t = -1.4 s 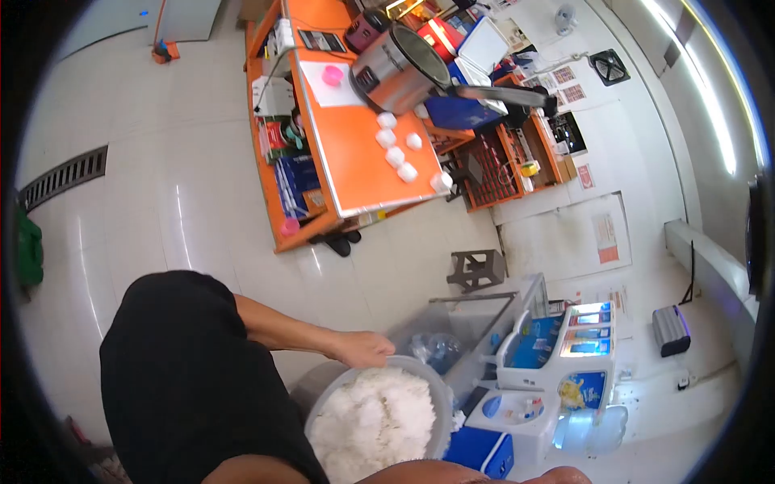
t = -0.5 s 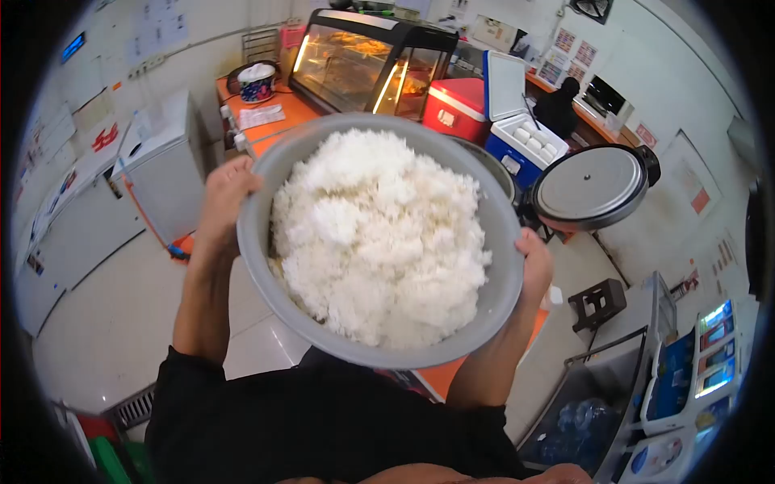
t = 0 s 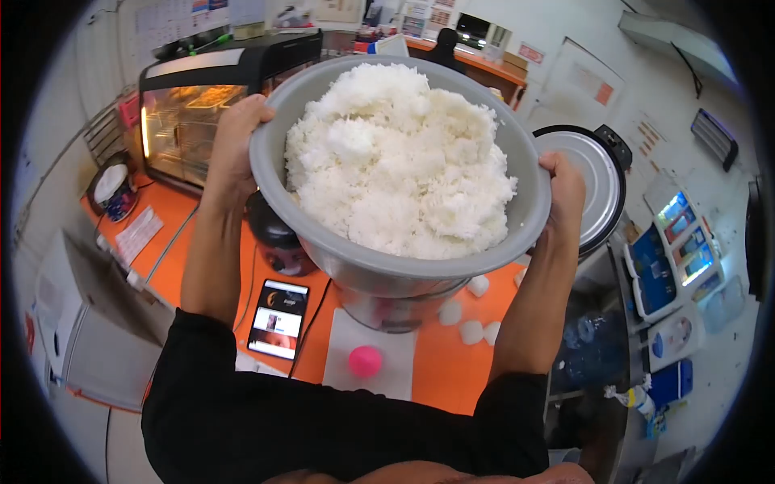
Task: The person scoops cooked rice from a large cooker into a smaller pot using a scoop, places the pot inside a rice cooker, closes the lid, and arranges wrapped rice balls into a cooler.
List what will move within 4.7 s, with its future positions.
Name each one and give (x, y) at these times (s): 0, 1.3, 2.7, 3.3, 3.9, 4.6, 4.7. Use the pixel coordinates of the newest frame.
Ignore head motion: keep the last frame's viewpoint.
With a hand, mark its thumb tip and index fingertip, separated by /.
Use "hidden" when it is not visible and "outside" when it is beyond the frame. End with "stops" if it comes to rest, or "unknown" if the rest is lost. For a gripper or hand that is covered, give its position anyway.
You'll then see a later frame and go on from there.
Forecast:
grey inner pot of cooked rice: (400, 175) (403, 242) (403, 242) hidden hidden hidden hidden
large silver rice cooker lid: (586, 188) (586, 188) (551, 170) (401, 239) (414, 221) (406, 224) (406, 224)
left hand: (268, 109)/(263, 118) (256, 94)/(268, 107) (453, 317)/(452, 281) (332, 373)/(363, 318) (192, 166)/(229, 112) (455, 364)/(456, 357) (476, 376)/(476, 366)
right hand: (547, 156)/(538, 162) (610, 155)/(615, 156) (583, 154)/(587, 155) (343, 187)/(347, 175) (334, 199)/(346, 191) (525, 441)/(547, 444) (497, 478)/(503, 482)

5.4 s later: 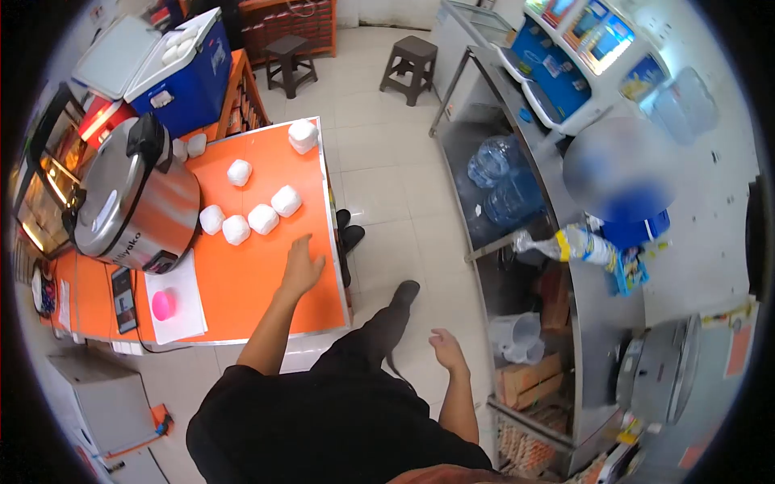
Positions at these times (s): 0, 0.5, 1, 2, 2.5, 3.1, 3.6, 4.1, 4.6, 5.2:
wrapped rice ball: (286, 201) (286, 201) (286, 201) (286, 201) (286, 201) (286, 191) (308, 118) (234, 79) (168, 42) (165, 48)
wrapped rice ball: (240, 172) (240, 172) (240, 172) (240, 172) (240, 172) (240, 172) (238, 173) (178, 18) (175, 11) (170, 113)
stack of wrapped rice balls: (303, 136) (303, 136) (303, 130) (280, 136) stops
left hand: (322, 259)/(307, 235) (330, 140)/(294, 131) (320, 118)/(293, 116) (279, 120)/(265, 127) (277, 129)/(277, 136) (273, 178)/(279, 195) (315, 103)/(298, 117) (236, 54)/(215, 87) (173, 28)/(153, 47) (170, 40)/(154, 50)
right hand: (430, 341)/(434, 334) (470, 245)/(471, 248) (453, 146)/(455, 149) (306, 79)/(306, 81) (267, 75)/(267, 78) (277, 90)/(277, 92) (244, 164)/(229, 175) (186, 3)/(166, 17) (176, 10)/(166, 13) (175, 107)/(162, 113)

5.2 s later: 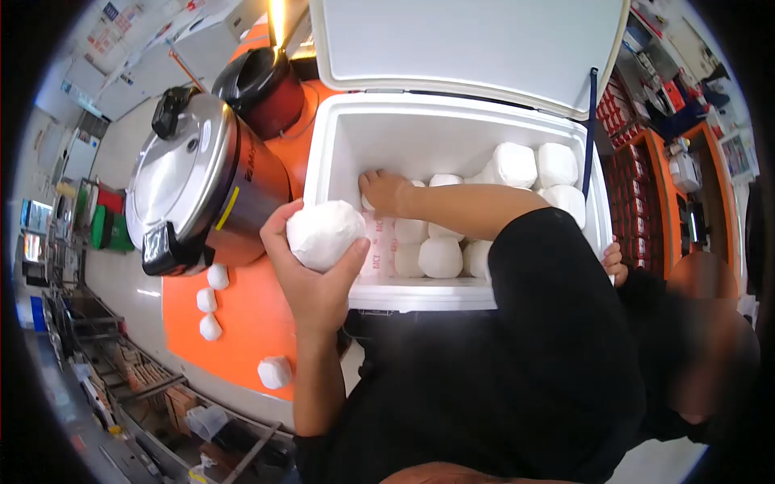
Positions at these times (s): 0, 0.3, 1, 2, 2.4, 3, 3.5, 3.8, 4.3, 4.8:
wrapped rice ball: (207, 300) (207, 300) (207, 300) (207, 300) (203, 307) (232, 344) (371, 256) (369, 261) (367, 252) (367, 252)
wrapped rice ball: (211, 327) (211, 327) (211, 327) (210, 327) (239, 424) (192, 400) (247, 374) (256, 392) (253, 389) (257, 383)
wrapped rice ball: (325, 235) (315, 227) (372, 237) hidden hidden (372, 221) stops
left hand: (358, 242)/(299, 204) (326, 227)/(281, 200) (203, 365)/(183, 366) (217, 325)/(203, 321) (233, 428)/(231, 414) (189, 415)/(182, 385) (240, 395)/(225, 354) (252, 413)/(232, 375) (248, 403)/(235, 374) (251, 395)/(239, 367)
right hand: (374, 209)/(366, 181) (371, 196)/(356, 161) (371, 241)/(369, 216) (262, 378)/(264, 344) (197, 325)/(184, 308) (249, 375)/(213, 355) (390, 269)/(364, 238) (381, 275)/(365, 243) (396, 234)/(379, 210) (404, 224)/(388, 205)

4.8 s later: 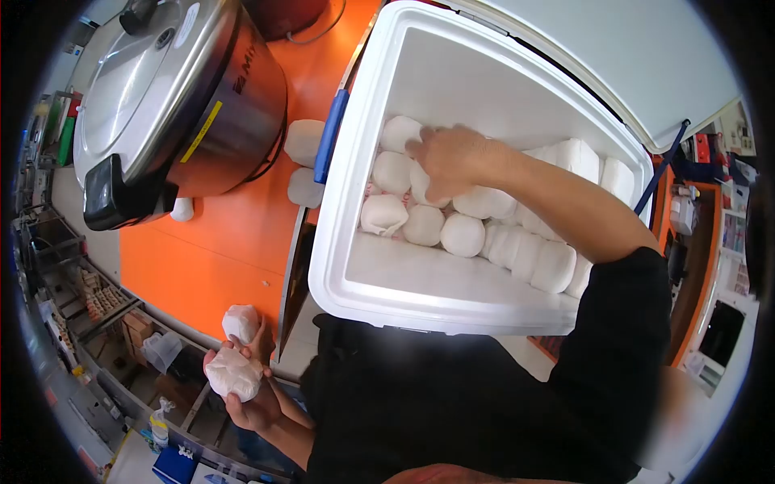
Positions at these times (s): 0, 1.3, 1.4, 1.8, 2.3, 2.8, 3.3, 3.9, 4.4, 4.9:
wrapped rice ball: (182, 208) (182, 208) (182, 208) (182, 208) (182, 208) (182, 208) (182, 208) (185, 211) (224, 313) (221, 309)
wrapped rice ball: (234, 374) (235, 366) (236, 368) (222, 372) (248, 374) (428, 128) (445, 145) (484, 155) stops
wrapped rice ball: (305, 186) (305, 186) (305, 186) (305, 186) (305, 186) (305, 186) (305, 186) (305, 186) (297, 189) (256, 376)
left hand: (231, 396)/(210, 350) (229, 392)/(211, 340) (230, 393)/(211, 341) (226, 403)/(190, 335) (273, 403)/(199, 333) (433, 315)/(136, 306) (206, 310)/(168, 299) (195, 218)/(173, 204) (232, 316)/(209, 305) (225, 309)/(203, 301)
right hand: (443, 193)/(423, 160) (382, 227)/(381, 195) (389, 229)/(380, 199) (437, 172)/(433, 133) (418, 148)/(413, 102) (474, 246)/(439, 166) (407, 172)/(418, 170) (230, 276)/(245, 239) (285, 199)/(320, 178) (275, 416)/(227, 366)

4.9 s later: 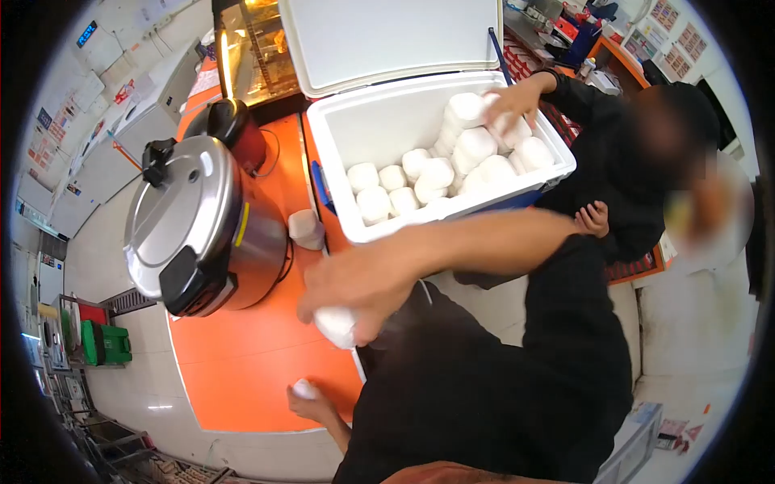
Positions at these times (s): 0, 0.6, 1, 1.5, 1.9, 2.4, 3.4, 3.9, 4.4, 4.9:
wrapped rice ball: (305, 391) (301, 389) (312, 403) (293, 384) (288, 378) (496, 144) (507, 163) stops
wrapped rice ball: (339, 324) (411, 163) (403, 151) (447, 103) (478, 140) (484, 134) stops
wrapped rice ball: (304, 225) (304, 225) (304, 225) (304, 225) (304, 225) (304, 225) (304, 225) (304, 225) (300, 227) (331, 392)
left hand: (308, 386)/(286, 388) (293, 386)/(281, 387) (300, 402)/(291, 395) (283, 393)/(281, 368) (280, 389)/(275, 360) (508, 162)/(514, 125) (420, 113)/(411, 81) (315, 302)/(304, 294) (315, 235)/(301, 216) (342, 389)/(314, 388)
right hand: (362, 332)/(313, 309) (424, 166)/(404, 158) (416, 150)/(396, 140) (467, 106)/(447, 95) (500, 143)/(478, 131) (545, 111)/(539, 89) (534, 128)/(531, 121) (392, 328)/(387, 320) (401, 323)/(400, 316) (302, 257)/(299, 234)

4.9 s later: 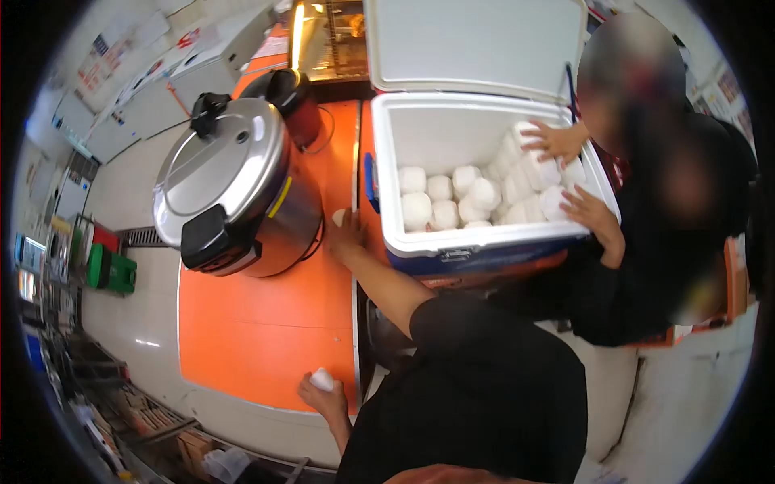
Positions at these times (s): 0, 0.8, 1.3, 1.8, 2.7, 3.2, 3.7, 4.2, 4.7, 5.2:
wrapped rice ball: (322, 381) (347, 210) (461, 174) (489, 170) (476, 173) stops
wrapped rice ball: (341, 219) (527, 288) (517, 261) (516, 254) (519, 260) (520, 260) (483, 181) (473, 207) (482, 205) (482, 205)
wrapped rice ball: (483, 195) (483, 195) (483, 195) (483, 195) (458, 182) (448, 184) (445, 186) stops
left hand: (334, 381)/(307, 373) (382, 236)/(327, 164) (457, 185)/(473, 159) (486, 174)/(495, 159) (463, 194)/(449, 166) (445, 195)/(437, 173) (430, 226)/(423, 172) (332, 364)/(325, 345) (322, 371)/(314, 357) (323, 376)/(309, 362)
right hand: (331, 243)/(333, 220) (542, 311)/(512, 278) (532, 283)/(504, 245) (532, 281)/(501, 242) (531, 287)/(508, 250) (531, 286)/(509, 250) (502, 196)/(481, 171) (489, 223)/(465, 203) outside outside

